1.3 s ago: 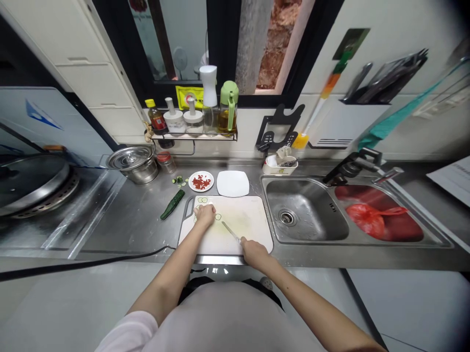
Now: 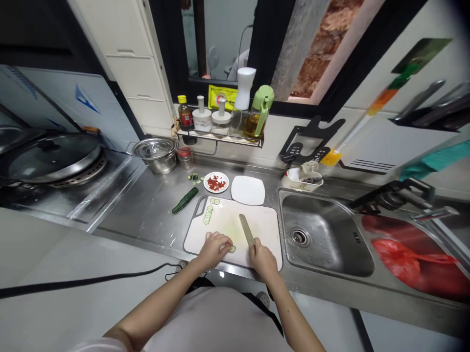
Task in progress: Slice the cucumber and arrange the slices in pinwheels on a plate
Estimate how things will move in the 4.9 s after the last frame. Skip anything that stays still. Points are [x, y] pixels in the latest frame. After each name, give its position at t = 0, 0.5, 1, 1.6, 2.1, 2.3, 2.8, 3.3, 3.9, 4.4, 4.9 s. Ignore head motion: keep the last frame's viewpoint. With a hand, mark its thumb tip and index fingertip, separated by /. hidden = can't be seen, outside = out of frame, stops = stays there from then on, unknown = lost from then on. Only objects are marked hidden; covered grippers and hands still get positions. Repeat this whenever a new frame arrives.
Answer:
kitchen knife with black handle: [248, 235] [248, 233] [248, 233] [248, 233] [248, 233] [248, 233] [240, 236] stops
thin cucumber slice: [232, 248] [206, 224] [205, 223] hidden hidden hidden hidden hidden hidden hidden hidden
thin cucumber slice: [217, 201] [217, 201] [217, 201] [216, 203] [217, 202] [226, 215] [226, 223] stops
left hand: [229, 244]/[231, 245] [203, 223]/[204, 221] [201, 223]/[203, 220] [216, 203]/[215, 199] [216, 203]/[218, 202] [222, 212]/[224, 212] [221, 217]/[223, 218] stops

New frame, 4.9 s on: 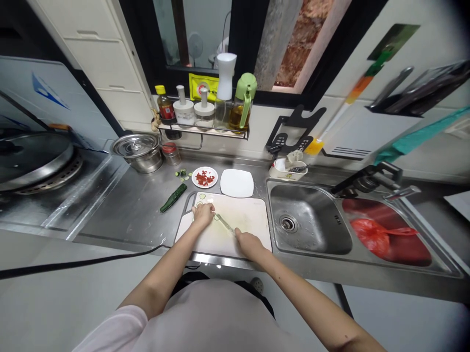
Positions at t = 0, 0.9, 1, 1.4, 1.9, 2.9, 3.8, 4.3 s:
kitchen knife with black handle: [228, 227] [239, 233] stops
thin cucumber slice: [217, 216] [219, 216] [219, 216] [219, 215] [200, 221] stops
thin cucumber slice: [202, 197] [202, 197] [202, 197] [202, 197] [202, 197] [203, 194] [214, 199] [222, 216]
left hand: [214, 212]/[214, 211] [215, 212]/[217, 212] [217, 214]/[217, 212] [215, 216]/[219, 214] [198, 220]/[200, 219] [202, 196]/[201, 192] [212, 199]/[213, 198] [219, 214]/[222, 214]
right hand: [243, 239]/[237, 235] [250, 245]/[246, 240] stops

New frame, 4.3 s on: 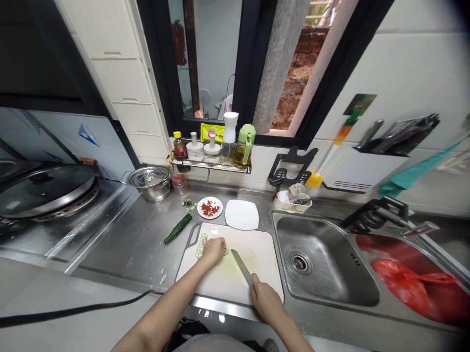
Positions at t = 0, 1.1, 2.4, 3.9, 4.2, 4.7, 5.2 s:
kitchen knife with black handle: [244, 270] [236, 266] stops
right hand: [255, 286]/[251, 280] [249, 283]/[245, 280] [250, 283]/[241, 276] [254, 290]/[246, 283] [252, 287]/[246, 282] [246, 282]/[240, 277] [246, 281]/[240, 275]

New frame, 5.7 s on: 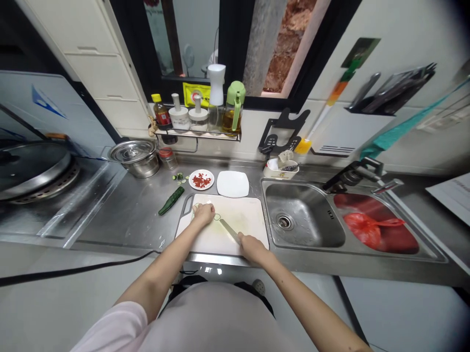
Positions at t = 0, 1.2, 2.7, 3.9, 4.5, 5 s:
kitchen knife with black handle: [231, 231] [233, 232] [260, 218] stops
white square plate: [233, 184] [233, 184] [233, 184] [234, 183] [232, 195] [226, 217]
thin cucumber slice: [217, 217] [196, 225] stops
left hand: [213, 213]/[214, 213] [193, 225]/[194, 222] [216, 208]/[217, 204] [220, 192]/[219, 189] [215, 206]/[213, 200] unknown
right hand: [244, 244]/[239, 240] [243, 244]/[242, 243] [261, 225]/[266, 221] [251, 192]/[250, 188] [252, 204]/[251, 200] [245, 228]/[246, 222]

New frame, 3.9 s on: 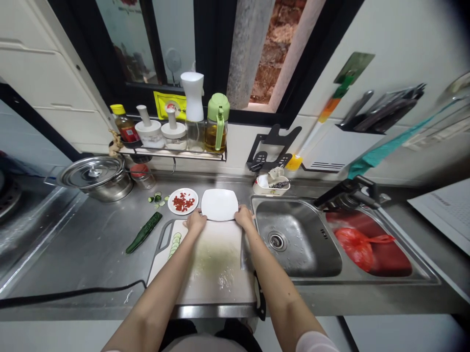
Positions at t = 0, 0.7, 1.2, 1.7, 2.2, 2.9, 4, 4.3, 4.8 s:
white square plate: [220, 204] [217, 223] [210, 251] stops
thin cucumber slice: [172, 257] [172, 257] [172, 257] [172, 257] [172, 257] [167, 269] [203, 247] [206, 243] [208, 241]
left hand: [203, 216]/[202, 211] [196, 237]/[194, 228] unknown
right hand: [239, 214]/[238, 208] [239, 233]/[238, 226] [233, 264]/[234, 255] [232, 265]/[231, 255] [232, 266]/[232, 254] [231, 264]/[235, 252] [205, 249]/[203, 251] [211, 245]/[206, 245] [212, 251]/[207, 248]

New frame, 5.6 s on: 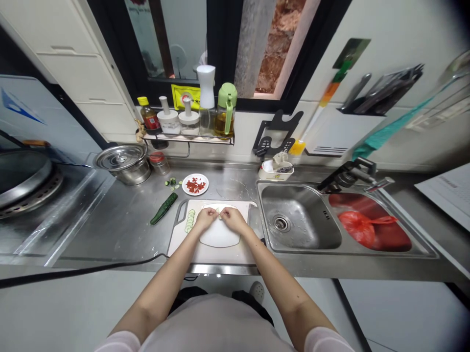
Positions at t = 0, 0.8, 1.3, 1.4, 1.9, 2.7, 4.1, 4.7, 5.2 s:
left hand: [220, 213]/[217, 215] [216, 211]/[216, 210] [216, 211]/[215, 210] [216, 210]/[215, 209] [216, 209]/[216, 208] [216, 209]/[216, 209] [209, 209]/[210, 208] [183, 223]/[182, 224] [189, 231]/[186, 232]
right hand: [224, 215]/[221, 217] [222, 211]/[221, 212] [221, 214]/[220, 215] [221, 213]/[220, 215] [222, 213]/[220, 214] [220, 212]/[220, 213] [223, 215]/[220, 212] [227, 214]/[224, 210] [229, 223]/[227, 220]

